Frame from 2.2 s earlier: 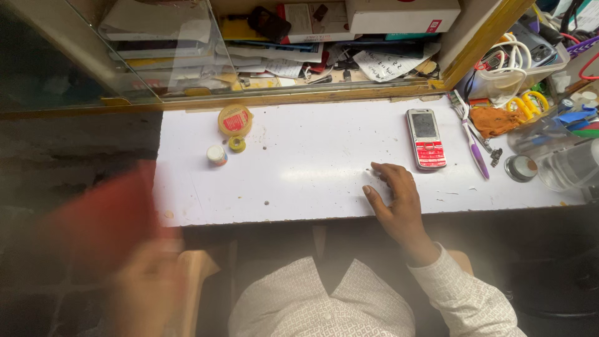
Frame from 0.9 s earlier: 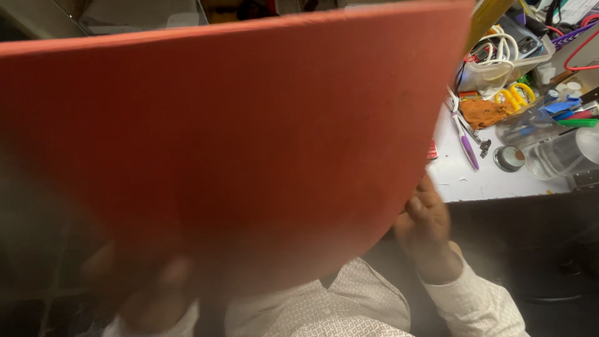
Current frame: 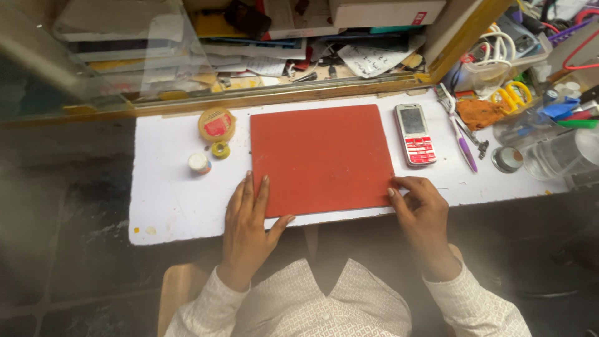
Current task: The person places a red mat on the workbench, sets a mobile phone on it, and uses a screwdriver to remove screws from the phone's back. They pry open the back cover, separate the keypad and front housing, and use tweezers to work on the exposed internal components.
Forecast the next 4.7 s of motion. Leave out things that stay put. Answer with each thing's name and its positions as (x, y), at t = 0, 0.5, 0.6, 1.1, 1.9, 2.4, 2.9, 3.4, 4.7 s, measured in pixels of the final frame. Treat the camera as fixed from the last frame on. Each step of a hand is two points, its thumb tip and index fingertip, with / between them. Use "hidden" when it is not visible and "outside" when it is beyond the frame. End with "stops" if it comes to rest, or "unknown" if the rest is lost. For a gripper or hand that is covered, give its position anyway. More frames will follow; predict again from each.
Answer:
keypad mobile phone: (415, 135) (415, 135) (415, 134) (383, 147) (333, 143) (328, 147) (326, 156) (311, 154) (310, 153)
red phone back cover: hidden hidden hidden (386, 142) (335, 149) (331, 152) (341, 148) (432, 123) (417, 131)
left hand: (291, 214)/(263, 176) (291, 214)/(265, 173) (293, 214)/(266, 173) (297, 178)/(280, 146) (311, 133)/(319, 132) (308, 128)/(317, 126) (308, 129)/(323, 122) (302, 123)/(315, 122) (305, 134)/(307, 123)
right hand: (390, 189)/(394, 176) (398, 156)/(420, 132) (400, 151)/(419, 128) (418, 143)/(387, 135) (352, 172)/(352, 145) (333, 183)/(348, 146) (350, 174)/(359, 141) (424, 142)/(443, 123) (405, 156)/(427, 138)

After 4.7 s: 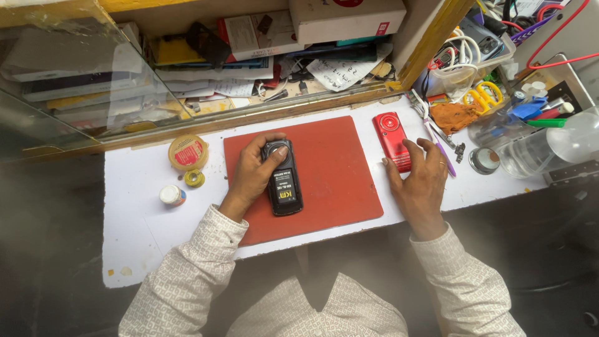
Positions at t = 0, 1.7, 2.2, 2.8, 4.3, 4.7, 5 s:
keypad mobile phone: (283, 177) (311, 163) (323, 170) (316, 187) (308, 194) stops
dark precision screwdriver: hidden hidden (403, 137) (427, 146) (379, 182) (372, 184) (367, 184)
black phone battery: (285, 186) (321, 166) (329, 167) (325, 184) (316, 190) stops
left hand: (284, 150)/(286, 138) (283, 142)/(291, 135) (314, 189)/(303, 148) (309, 211)/(298, 173) (293, 219)/(285, 185) stops

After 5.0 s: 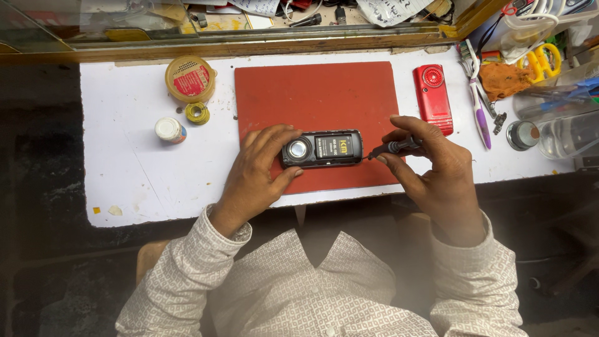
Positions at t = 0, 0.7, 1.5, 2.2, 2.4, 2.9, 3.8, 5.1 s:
dark precision screwdriver: (395, 148) (390, 146) (383, 148) (380, 146) (380, 145) (379, 149) stops
right hand: (382, 156)/(395, 117) (378, 155)/(402, 120) (368, 155)/(395, 129) (377, 157)/(397, 128) (373, 155)/(394, 123) (373, 159)/(393, 132) (367, 159)/(389, 133) (383, 159)/(388, 135)

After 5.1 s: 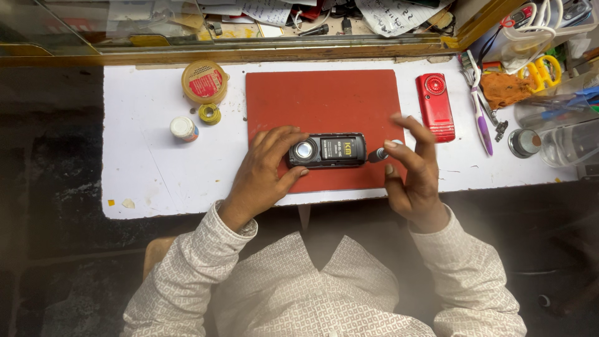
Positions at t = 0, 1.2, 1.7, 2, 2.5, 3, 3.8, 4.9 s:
dark precision screwdriver: (381, 154) (387, 149) (386, 152) (391, 150) (405, 127) (409, 121) (410, 120) (395, 123)
left hand: (306, 173)/(305, 136) (306, 173)/(305, 136) (306, 173)/(305, 136) (307, 173)/(305, 137) (337, 156)/(333, 136) (296, 108)/(293, 106) (304, 163)/(292, 123) (304, 174)/(298, 126)
right hand: (386, 163)/(390, 138) (378, 155)/(403, 129) (384, 159)/(401, 136) (389, 159)/(414, 132) (392, 139)/(441, 111) (396, 131)/(449, 107) (398, 130)/(441, 104) (386, 132)/(421, 106)

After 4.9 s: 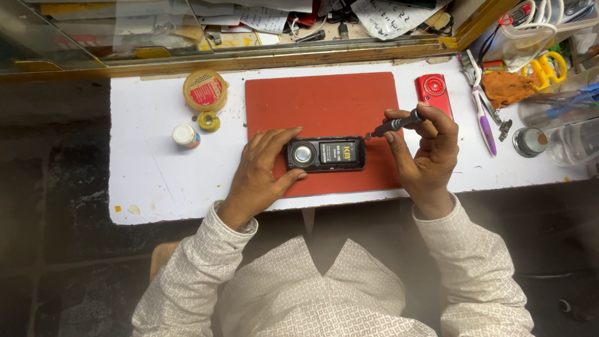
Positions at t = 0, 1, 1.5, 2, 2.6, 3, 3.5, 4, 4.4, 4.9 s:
dark precision screwdriver: (395, 124) (380, 120) (380, 119) (379, 116) (379, 118) (381, 116) stops
left hand: (306, 178)/(299, 130) (308, 177)/(300, 132) (315, 305)/(300, 266) unknown
right hand: (386, 134)/(419, 107) (370, 130)/(385, 100) (366, 131)/(386, 93) (371, 126)/(386, 89) (384, 129)/(390, 94) (383, 125)/(395, 93) (378, 121)/(393, 91) (382, 126)/(394, 94) (375, 127)/(395, 94) (381, 123)/(401, 89)

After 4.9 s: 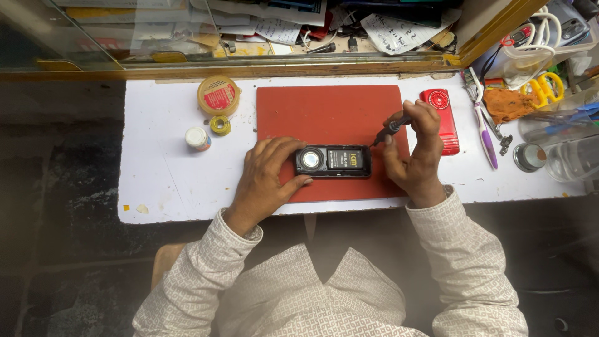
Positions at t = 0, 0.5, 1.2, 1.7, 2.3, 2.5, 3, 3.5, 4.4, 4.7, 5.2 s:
dark precision screwdriver: (390, 128) (395, 128) (385, 138) (341, 149) (302, 143) (302, 134) (447, 118) (421, 155) (472, 117) (458, 119) (449, 141)
black phone battery: (344, 159) (344, 159) (344, 159) (344, 159) (344, 159) (344, 159) (344, 159) (378, 160) (452, 108) (441, 109) (443, 110)
left hand: (310, 183)/(301, 145) (311, 183)/(302, 145) (310, 182)/(302, 143) (312, 181)/(302, 138) (313, 179)/(297, 134) (312, 179)/(298, 138) stops
right hand: (385, 134)/(407, 102) (389, 137)/(412, 107) (373, 148)/(405, 115) (340, 157)/(343, 126) (307, 175)/(286, 144) (315, 165)/(293, 130) (439, 124)/(473, 91) (389, 174)/(401, 135) (442, 121)/(460, 118) (439, 119)/(457, 120) (449, 127)/(437, 138)

